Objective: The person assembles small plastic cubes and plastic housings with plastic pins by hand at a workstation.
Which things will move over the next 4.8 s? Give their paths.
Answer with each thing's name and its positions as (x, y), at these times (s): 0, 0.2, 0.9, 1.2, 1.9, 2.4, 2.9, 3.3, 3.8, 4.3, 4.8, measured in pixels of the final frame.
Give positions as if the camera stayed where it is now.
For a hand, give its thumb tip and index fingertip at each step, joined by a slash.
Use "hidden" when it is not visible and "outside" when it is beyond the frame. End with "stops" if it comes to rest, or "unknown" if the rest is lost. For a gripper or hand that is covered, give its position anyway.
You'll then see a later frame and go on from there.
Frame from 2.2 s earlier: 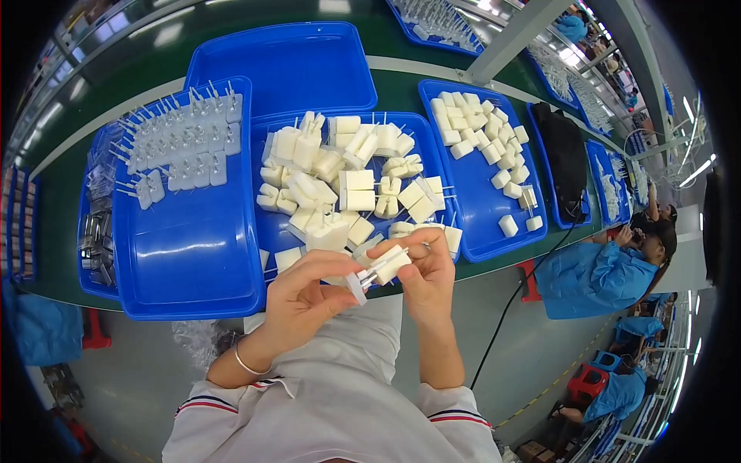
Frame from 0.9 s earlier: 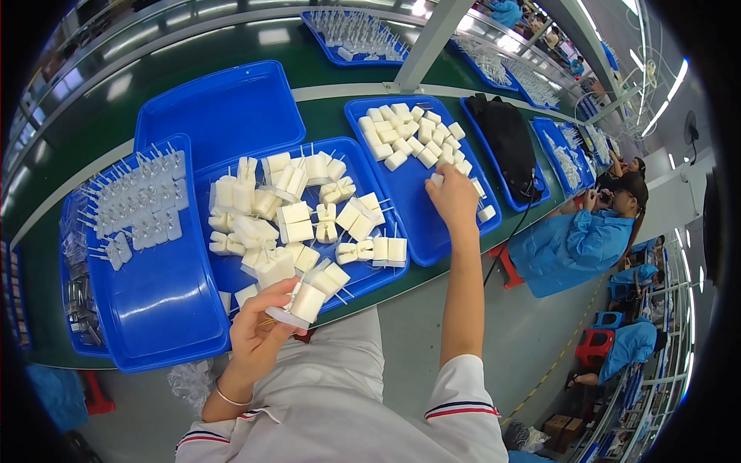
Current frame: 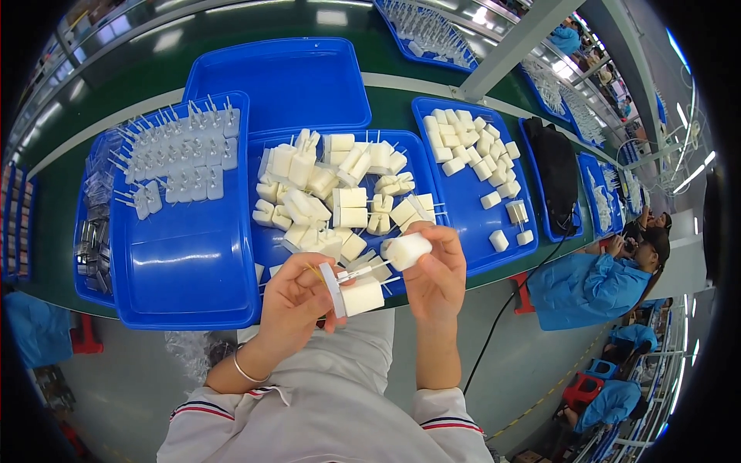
translucent housing with two pins: (333, 289) (344, 294) (350, 315) (370, 318) (374, 195) stops
cream cube: (362, 296) (369, 303) (375, 314) (386, 310) (385, 208) stops
cream cube: (406, 251) (392, 270) (372, 293) (381, 297) (392, 197) stops
translucent housing with two pins: (141, 204) (141, 204) (141, 204) (141, 204) (141, 204) (138, 197) (280, 293) (319, 305) (325, 305) (321, 296) (341, 294)
cream cube: (491, 200) (491, 200) (491, 200) (491, 200) (491, 200) (455, 214) (419, 228) (406, 255) (412, 249) (405, 254) (391, 258)
left hand: (328, 295)/(326, 258) (337, 300)/(336, 262) (346, 319)/(342, 293) (350, 329)/(346, 295) (135, 216)/(130, 215) (135, 204)/(126, 186) (283, 297)/(302, 280) (309, 311)/(343, 297) (316, 310)/(348, 299) (313, 298)/(344, 294) (337, 298)/(343, 268)
right hand: (426, 259)/(427, 230) (397, 286)/(409, 258) (372, 303)/(380, 276) (380, 312)/(390, 286) (439, 170)/(443, 164) (484, 202)/(490, 198) (438, 229)/(436, 216) (427, 254)/(428, 247) (430, 251)/(435, 244) (428, 255)/(430, 247) (397, 268)/(414, 247)

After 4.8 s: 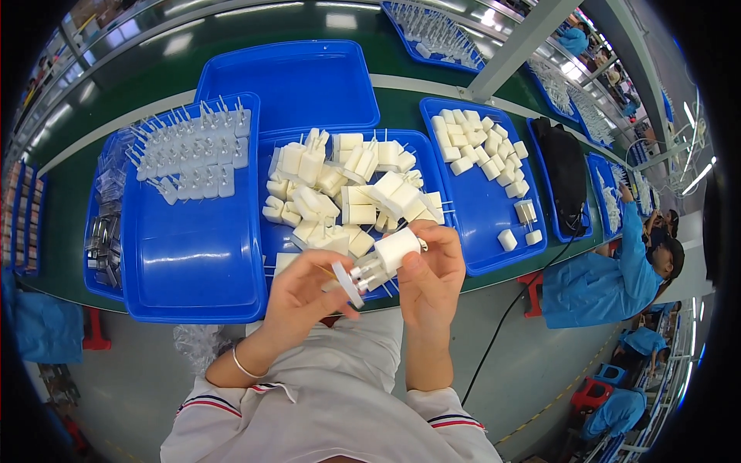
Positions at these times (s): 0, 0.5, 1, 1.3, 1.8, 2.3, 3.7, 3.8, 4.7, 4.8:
translucent housing with two pins: (347, 285) (338, 293) (345, 296) (333, 296) (359, 301) (354, 295) (362, 296) (366, 299) (345, 208) (345, 208)
cream cube: (397, 249) (384, 256) (363, 280) (341, 273) (372, 278) (368, 274) (376, 270) (380, 274) (359, 198) (359, 198)
cream cube: (507, 240) (507, 240) (507, 240) (509, 242) (421, 261) (414, 259) (386, 282) (389, 284) (360, 215) (360, 215)
translucent housing with two pins: (168, 191) (168, 191) (168, 191) (168, 191) (168, 191) (168, 191) (168, 191) (168, 191) (148, 216) (161, 230)
left hand: (344, 289)/(350, 260) (333, 292)/(342, 275) (346, 293)/(344, 261) (331, 298)/(332, 262) (357, 304)/(361, 268) (347, 296)/(355, 265) (365, 305)/(354, 270) (361, 306)/(353, 272) (155, 220)/(154, 197) (145, 227)/(159, 211)
right hand: (403, 260)/(420, 239) (389, 265)/(400, 237) (369, 292)/(392, 236) (508, 239)/(519, 226) (412, 276)/(421, 256) (407, 273)/(411, 252) (391, 299)/(405, 278) (395, 301)/(406, 278) (415, 235)/(419, 224) (447, 221)/(453, 212)

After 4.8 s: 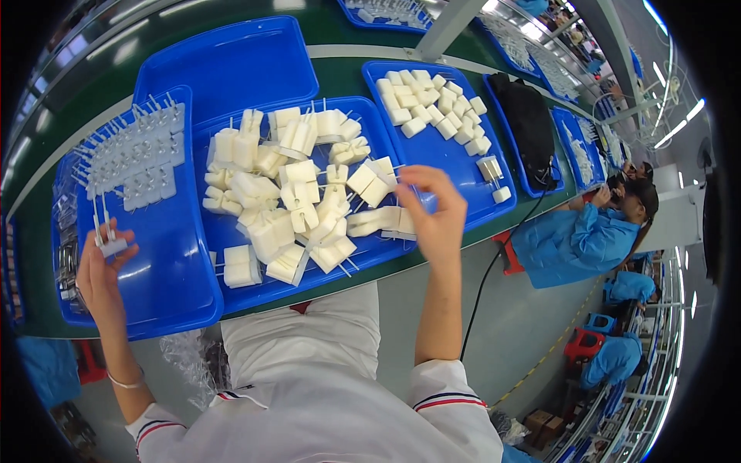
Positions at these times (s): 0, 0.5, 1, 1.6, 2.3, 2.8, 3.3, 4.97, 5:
translucent housing with two pins: (112, 245) (177, 288) (193, 274) (199, 289) (297, 297) (305, 297) (307, 279) (257, 264) (259, 263)
cream block in metal casing: (490, 169) (490, 169) (460, 161) (277, 72) (204, 98) stops
cream cube: (501, 194) (501, 194) (501, 194) (501, 194) (414, 230) (373, 255) (363, 257) (286, 278) (288, 276)
cream cube: hidden hidden hidden hidden hidden hidden hidden (397, 159) (383, 181)
left hand: (96, 247)/(108, 227) (166, 293)/(169, 261) (165, 275)/(187, 244) (215, 297)/(196, 265) (312, 318)/(296, 271) (324, 319)/(311, 272) (318, 297)/(308, 255) (271, 285)/(253, 241) (272, 285)/(254, 241)
right hand: (403, 188)/(408, 178) (488, 186)/(503, 168) (451, 175)/(465, 151) (319, 89)/(335, 64) (405, 248)/(427, 212) (356, 291)/(387, 239) (363, 275)/(384, 244) (402, 170)/(408, 145) (392, 187)/(402, 156)

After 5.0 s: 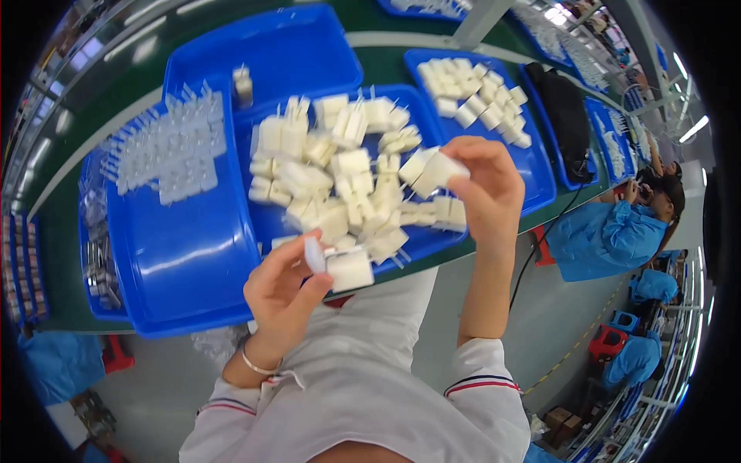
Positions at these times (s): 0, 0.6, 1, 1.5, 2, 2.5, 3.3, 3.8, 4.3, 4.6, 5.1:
translucent housing with two pins: (315, 256) (320, 250) (340, 257) (350, 267) (355, 298) (365, 300) (392, 160) (302, 273) (326, 290) (355, 167) (369, 145)
cream cube: (348, 270) (353, 260) (365, 268) (378, 276) (374, 305) (380, 311) (412, 174) (331, 252) (353, 296) (379, 177) (384, 159)
cream cube: (441, 174) (410, 224) (398, 245) (398, 245) (393, 278) (385, 288) (416, 151) (341, 272) (344, 267) (376, 148) (391, 138)
translucent housing with two pins: (168, 190) (168, 190) (168, 190) (168, 190) (168, 190) (168, 190) (161, 184) (276, 173) (315, 183) (231, 177) (200, 216)
left hand: (328, 278)/(310, 233) (334, 272)/(315, 225) (347, 277)/(337, 235) (355, 289)/(348, 245) (347, 303)/(347, 278) (352, 310)/(343, 264) (159, 203)/(151, 183) (236, 186)/(257, 141) (279, 190)/(311, 153) (205, 206)/(207, 158) (173, 240)/(178, 197)
right hand: (450, 179)/(461, 149) (411, 243)/(427, 207) (400, 263)/(412, 234) (400, 262)/(412, 237) (400, 291)/(406, 269) (383, 307)/(388, 280) (416, 158)/(420, 132) (341, 288)/(345, 240) (348, 280)/(348, 256) (387, 151)/(392, 135) (495, 269)/(519, 248)

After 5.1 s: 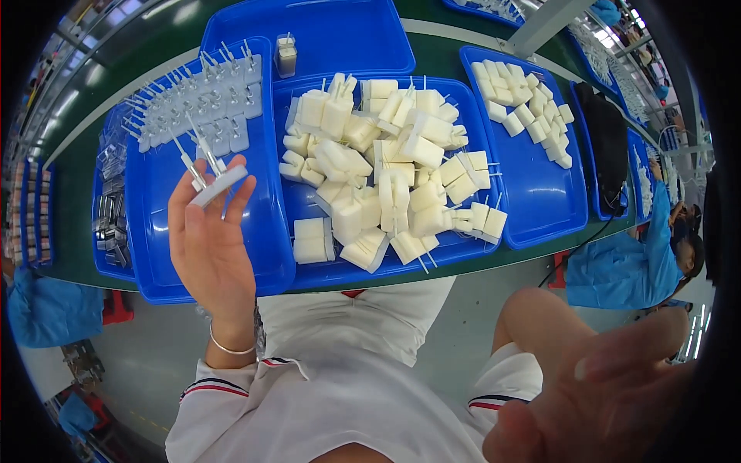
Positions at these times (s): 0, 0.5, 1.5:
translucent housing with two pins: (219, 186) (237, 196) (285, 223)
left hand: (186, 209)/(198, 162) (199, 209)/(213, 163) (253, 220)/(261, 191)
right hand: (531, 292)/(563, 277) (523, 344)/(537, 330) (609, 420)/(638, 403)

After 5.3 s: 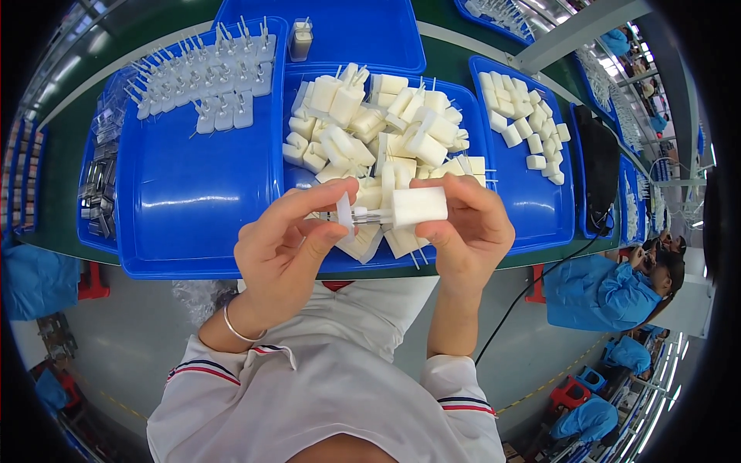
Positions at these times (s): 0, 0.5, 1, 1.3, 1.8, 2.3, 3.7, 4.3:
translucent housing with two pins: (345, 218) (339, 213) (319, 209) (253, 260) (232, 215) (317, 229) (343, 232) (413, 139)
cream cube: (419, 206) (404, 207) (354, 202) (264, 215) (266, 234) (352, 249) hidden (427, 167)
cream cube: hidden hidden hidden hidden (503, 132) (426, 212) (375, 230) (437, 140)
left hand: (341, 229)/(338, 186) (334, 226)/(326, 185) (327, 235)/(313, 179) (269, 260)/(254, 235) (248, 231)/(232, 186) (338, 257)/(319, 199) (368, 261)/(352, 205) (197, 131)/(189, 105)
right hand: (408, 232)/(439, 181) (399, 227)/(463, 167) (359, 215)/(391, 158) (261, 211)/(268, 194) (503, 140)/(505, 122) (413, 250)/(430, 196) (363, 249)/(383, 208) (436, 134)/(438, 133)

